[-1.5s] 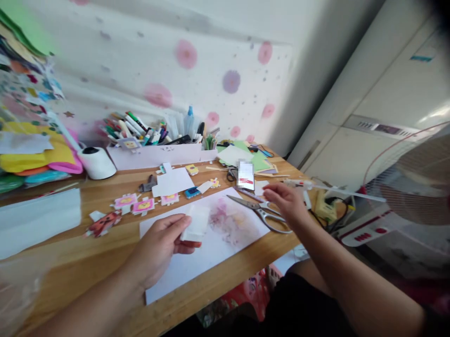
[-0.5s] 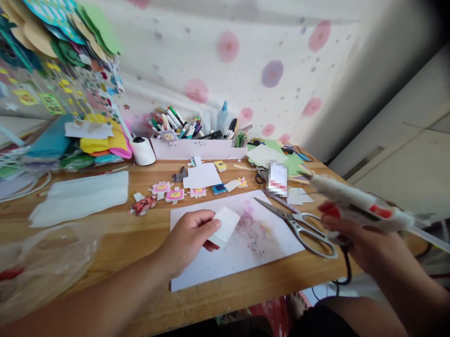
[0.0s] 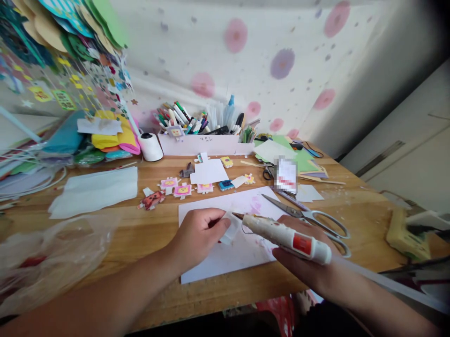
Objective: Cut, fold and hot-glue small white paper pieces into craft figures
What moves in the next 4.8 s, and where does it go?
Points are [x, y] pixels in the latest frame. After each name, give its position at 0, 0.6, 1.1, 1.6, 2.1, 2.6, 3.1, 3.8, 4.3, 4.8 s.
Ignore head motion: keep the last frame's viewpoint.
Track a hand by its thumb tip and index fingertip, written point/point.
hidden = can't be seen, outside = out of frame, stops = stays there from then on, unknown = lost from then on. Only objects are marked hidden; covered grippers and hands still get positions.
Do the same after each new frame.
small folded white paper piece: [231, 227] [229, 224] [231, 222] [231, 221] [229, 221] [232, 217] [232, 217] [241, 242] [239, 247] [239, 248]
white hot glue gun: [287, 238] [282, 241] [282, 242] [284, 242] [284, 241] [377, 196] [373, 202] [368, 210] stops
left hand: [229, 220]/[222, 237] [227, 222]/[214, 238] [226, 221]/[213, 236] [225, 220]/[213, 235] [226, 215]/[215, 232] [227, 213]/[219, 225] [228, 214]/[222, 226] [238, 237]/[241, 243] [242, 236]/[235, 252] [242, 237]/[236, 252]
right hand: [276, 247]/[278, 252] [275, 249]/[281, 257] [276, 250]/[284, 258] [279, 250]/[288, 258] [283, 252]/[288, 259] [353, 196]/[352, 196] [364, 210]/[374, 220] [245, 221]/[243, 224] [238, 230]/[243, 229] [234, 227]/[241, 230]

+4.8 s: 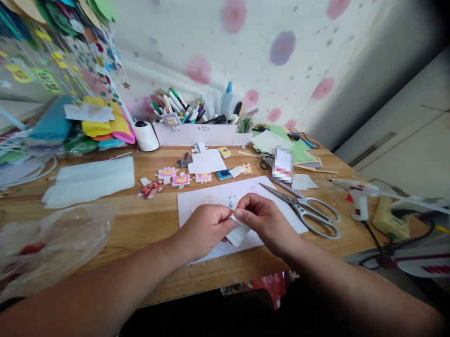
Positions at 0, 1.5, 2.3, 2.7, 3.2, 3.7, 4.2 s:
small folded white paper piece: [238, 231] [232, 225] [231, 220] [231, 225] [232, 224] [235, 220] [236, 219]
left hand: [241, 221]/[235, 235] [232, 213]/[229, 209] [229, 204]/[229, 211] [234, 207]/[229, 219] [235, 207]/[228, 217] [236, 209]/[231, 219] [236, 208]/[234, 221]

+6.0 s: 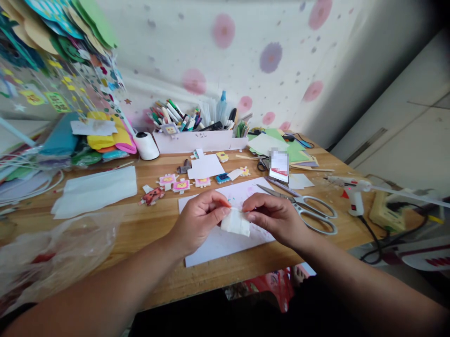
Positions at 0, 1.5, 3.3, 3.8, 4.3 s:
small folded white paper piece: [236, 222] [235, 217] [221, 198] [220, 201] [223, 204]
white hot glue gun: [353, 190] [353, 190] hidden [349, 181] [281, 214]
left hand: [230, 209]/[228, 208] [227, 209]/[224, 207] [219, 194]/[207, 208] [217, 199]/[207, 212] [218, 202]/[211, 216]

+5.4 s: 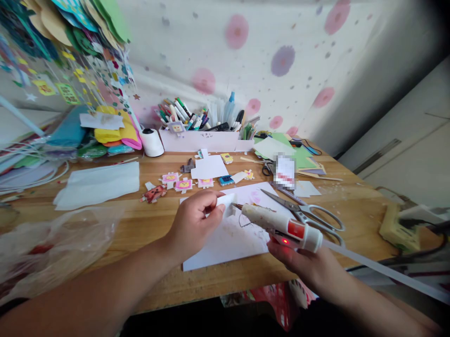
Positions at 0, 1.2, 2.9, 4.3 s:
small folded white paper piece: [226, 205] [225, 206] [229, 205] [236, 216]
white hot glue gun: [283, 227] [280, 233] [365, 190] [363, 201]
left hand: [220, 205]/[211, 220] [221, 203]/[207, 216] [232, 203]/[226, 206] [238, 214]/[232, 226]
right hand: [271, 247]/[265, 231] [270, 250]/[261, 240] [348, 192]/[349, 190] [245, 223]/[249, 228]

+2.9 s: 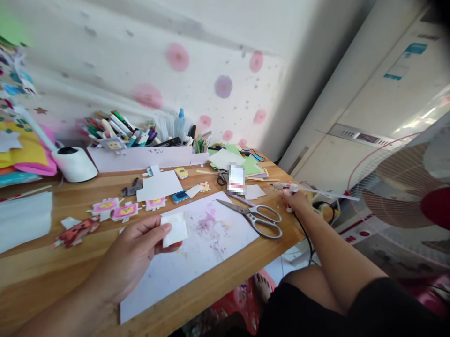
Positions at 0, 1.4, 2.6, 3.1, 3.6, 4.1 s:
small folded white paper piece: [174, 228] [181, 239] [185, 246] [189, 251] [182, 241] [182, 236]
white hot glue gun: [288, 189] [277, 201] stops
left hand: [176, 226]/[172, 230] [182, 236]/[177, 251] [186, 244]/[179, 263] [189, 249]/[186, 266] [181, 239]/[179, 254] [180, 234]/[177, 248]
right hand: [282, 192]/[283, 189] [189, 244]/[196, 247] [193, 243]/[199, 242] [194, 235]/[201, 240] [192, 252]/[198, 256] [201, 243]/[198, 246]

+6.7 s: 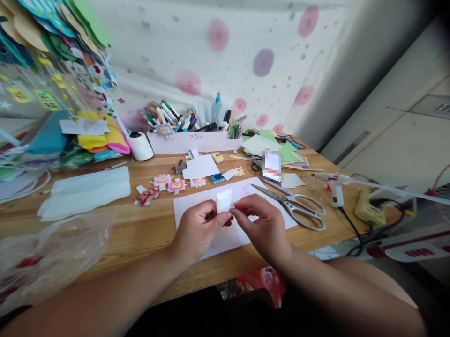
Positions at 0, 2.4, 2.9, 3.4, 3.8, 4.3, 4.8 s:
small folded white paper piece: [224, 201] [209, 192] [211, 197] [215, 199] [217, 202] [216, 200] [220, 199]
white hot glue gun: [335, 183] [335, 173] [289, 208] [279, 210] [278, 213] [280, 211] [281, 213]
left hand: [231, 213]/[230, 216] [213, 198]/[212, 202] [215, 202]/[214, 207] [217, 202]/[217, 208] [218, 203]/[219, 205] [219, 204]/[218, 207] [222, 206]/[218, 215]
right hand: [233, 211]/[232, 212] [329, 182]/[336, 194] [274, 223]/[261, 205] [269, 225]/[262, 220] stops

